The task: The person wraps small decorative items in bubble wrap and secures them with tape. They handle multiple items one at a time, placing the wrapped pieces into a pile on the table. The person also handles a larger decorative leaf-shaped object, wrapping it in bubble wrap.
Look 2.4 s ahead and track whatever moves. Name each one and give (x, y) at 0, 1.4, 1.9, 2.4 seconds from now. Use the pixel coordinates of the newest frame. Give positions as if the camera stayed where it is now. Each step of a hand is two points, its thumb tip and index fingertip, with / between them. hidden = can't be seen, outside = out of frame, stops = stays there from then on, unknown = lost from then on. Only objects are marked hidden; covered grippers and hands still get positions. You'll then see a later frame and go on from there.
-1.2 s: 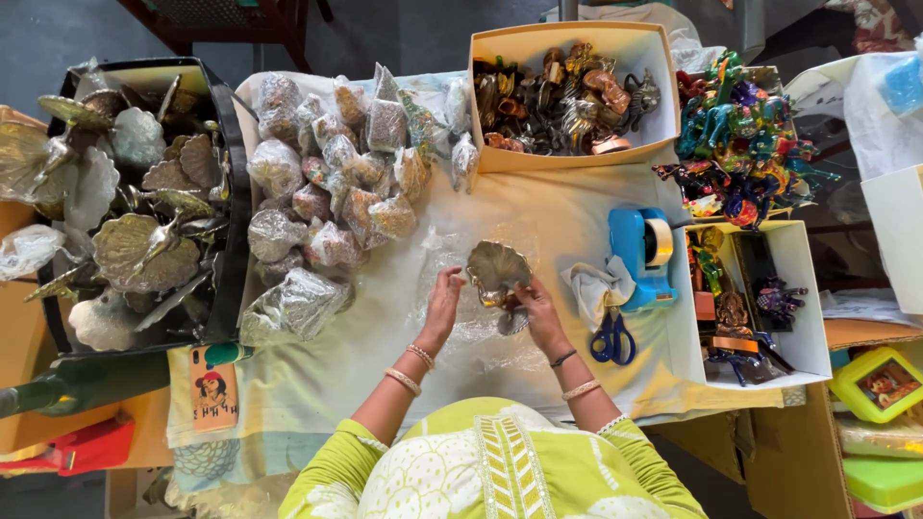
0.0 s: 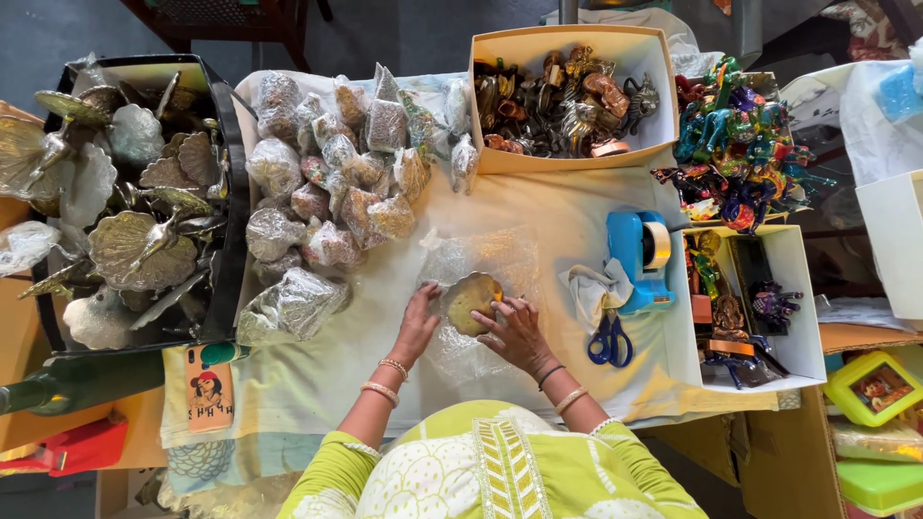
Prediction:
left hand: (440, 319)/(436, 284) (465, 294)/(463, 268) (441, 280)/(427, 258) (449, 251)/(442, 243)
right hand: (481, 337)/(474, 313) (494, 302)/(483, 294) (471, 330)/(481, 297) (480, 327)/(480, 292)

